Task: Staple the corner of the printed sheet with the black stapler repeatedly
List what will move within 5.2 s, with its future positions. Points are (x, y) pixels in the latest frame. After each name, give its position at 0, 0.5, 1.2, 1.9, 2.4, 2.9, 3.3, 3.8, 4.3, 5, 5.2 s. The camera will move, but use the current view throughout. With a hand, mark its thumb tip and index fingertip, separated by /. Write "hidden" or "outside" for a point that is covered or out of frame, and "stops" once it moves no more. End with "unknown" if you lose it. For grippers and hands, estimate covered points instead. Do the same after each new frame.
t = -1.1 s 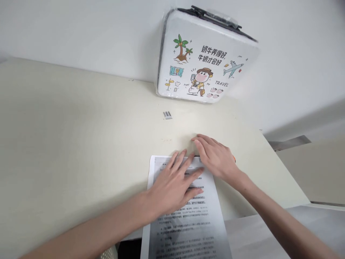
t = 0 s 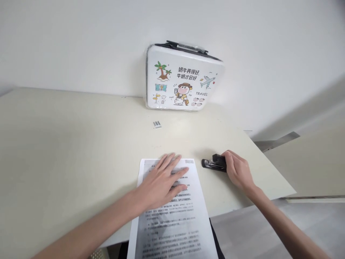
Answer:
black stapler with orange button: (215, 163) (223, 162) (234, 158) (250, 168) (242, 155) (179, 144) (175, 143) (174, 143) (174, 145) stops
printed paper sheet: (171, 212) (171, 200) (192, 192) (226, 150) (222, 147) stops
left hand: (186, 188)/(189, 170) (178, 181)/(184, 165) (169, 197)/(179, 171) (212, 146)/(211, 134) (157, 155)/(160, 141) (148, 148)/(150, 144) (148, 146)/(149, 146) (140, 123)/(142, 124) (143, 128)/(156, 133) (147, 136)/(158, 135) (148, 136)/(158, 135)
right hand: (226, 154)/(222, 164) (224, 165)/(223, 161) (232, 162)/(234, 158) (248, 172)/(249, 172) (237, 157)/(240, 159) (179, 149)/(181, 144) (186, 137)/(180, 138) (183, 138)/(178, 138) (182, 149)/(176, 144) (179, 151)/(171, 151) (179, 151)/(170, 151)

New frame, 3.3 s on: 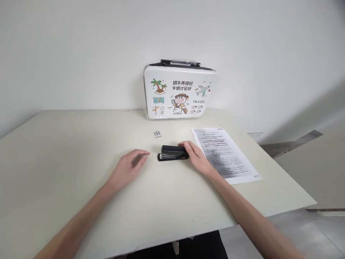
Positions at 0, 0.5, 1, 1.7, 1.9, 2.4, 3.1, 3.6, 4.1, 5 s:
black stapler with orange button: (173, 153) (172, 152) (171, 154) (170, 155) (171, 155) (176, 147) (179, 147) (179, 146) (159, 144) (144, 139)
strip of metal staples: hidden hidden hidden hidden hidden (152, 158) (152, 158) (152, 158) (159, 169) (161, 165)
left hand: (147, 156)/(149, 156) (140, 135)/(142, 135) (142, 140)/(155, 143) (148, 147)/(157, 144) (148, 147)/(158, 145) (153, 148)/(157, 145) (165, 158)/(168, 145) (159, 151)/(162, 152) (167, 159)/(170, 165) (157, 146)/(170, 154)
right hand: (183, 146)/(178, 147) (181, 147)/(177, 147) (180, 158)/(173, 154) (177, 160)/(167, 161) (177, 160)/(167, 161) (189, 152)/(176, 147) (188, 153)/(179, 145) (182, 151)/(182, 143) (161, 149)/(161, 141) (160, 171)/(159, 161)

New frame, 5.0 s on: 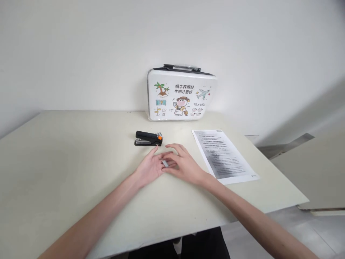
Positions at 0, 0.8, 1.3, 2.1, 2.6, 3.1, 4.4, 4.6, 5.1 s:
black stapler with orange button: (148, 139) (151, 137) (147, 136) (130, 134) (130, 134) (130, 134) (153, 136) (182, 150) (200, 158)
printed paper sheet: (222, 154) (222, 154) (224, 154) (199, 178) (145, 196) (140, 188) stops
strip of metal staples: (165, 164) (249, 151) stops
left hand: (160, 146)/(173, 153) (167, 146)/(167, 136) (155, 140)/(152, 133) (154, 156)/(156, 149) (141, 178)/(145, 163) (118, 151)/(119, 152) (154, 139)/(150, 132) (181, 152)/(177, 145) (200, 162)/(198, 152)
right hand: (164, 170)/(163, 161) (247, 152)/(248, 151) (249, 156)/(249, 150) (218, 197)/(211, 180) (193, 196)/(185, 188) (191, 151)/(190, 155) (194, 146)/(190, 148) (199, 141)/(195, 144) (203, 141)/(199, 144)

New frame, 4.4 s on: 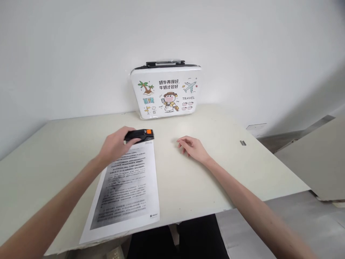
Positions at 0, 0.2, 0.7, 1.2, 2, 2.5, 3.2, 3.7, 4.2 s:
black stapler with orange button: (139, 135) (167, 147) (186, 153) (184, 154) stops
strip of metal staples: (149, 133) (149, 133) (149, 133) (149, 133) (149, 133) (157, 137) (166, 156) (167, 158) hidden
left hand: (138, 139)/(136, 132) (165, 149)/(162, 143) (185, 157)/(184, 148) (176, 159)/(171, 159) (152, 137)/(151, 134) (156, 138)/(155, 140) (164, 154)/(166, 152) (167, 157)/(167, 157) (167, 158)/(168, 157)
right hand: (180, 141)/(178, 144) (183, 137)/(181, 140) (186, 136)/(185, 140) (188, 137)/(185, 145) (181, 157)/(180, 153) stops

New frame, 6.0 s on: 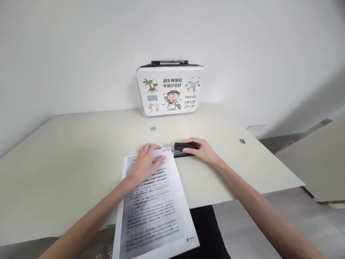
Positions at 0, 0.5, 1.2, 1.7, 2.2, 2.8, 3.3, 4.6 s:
black stapler with orange button: (186, 149) (186, 149) (182, 150) (177, 150) (177, 152) (196, 147) (196, 159) (239, 157)
printed paper sheet: (153, 198) (152, 202) (157, 200) (153, 196) (153, 196) (153, 196) (153, 196) (213, 145)
left hand: (163, 157)/(161, 151) (173, 171)/(174, 158) (173, 176)/(178, 162) (174, 175)/(178, 161) (174, 174)/(178, 161) (173, 173)/(177, 160) (164, 174)/(169, 159) (202, 143)/(199, 131)
right hand: (183, 151)/(183, 145) (183, 151)/(183, 146) (174, 134)/(174, 142) (169, 138)/(171, 145) (170, 140)/(170, 144) (168, 142)/(167, 142) (197, 147)/(199, 159) (241, 161)/(238, 155)

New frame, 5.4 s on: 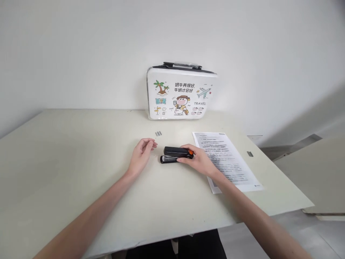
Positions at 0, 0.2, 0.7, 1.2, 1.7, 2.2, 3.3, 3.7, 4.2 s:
black stapler with orange button: (176, 155) (173, 154) (173, 154) (173, 153) (177, 150) (176, 152) (176, 142) (143, 134) (139, 133)
left hand: (154, 141)/(155, 143) (153, 142)/(154, 144) (156, 144)/(157, 146) (143, 135)/(146, 139) (147, 136)/(154, 141) (151, 143)/(160, 145) (168, 151)/(165, 155) (157, 145)/(163, 152) (154, 145)/(165, 150)
right hand: (178, 159)/(179, 152) (174, 160)/(176, 152) (186, 150)/(181, 148) (185, 149)/(179, 150) (185, 155)/(181, 148) (186, 157)/(177, 158) (178, 145)/(180, 140) (147, 139)/(149, 133) (156, 159)/(158, 155)

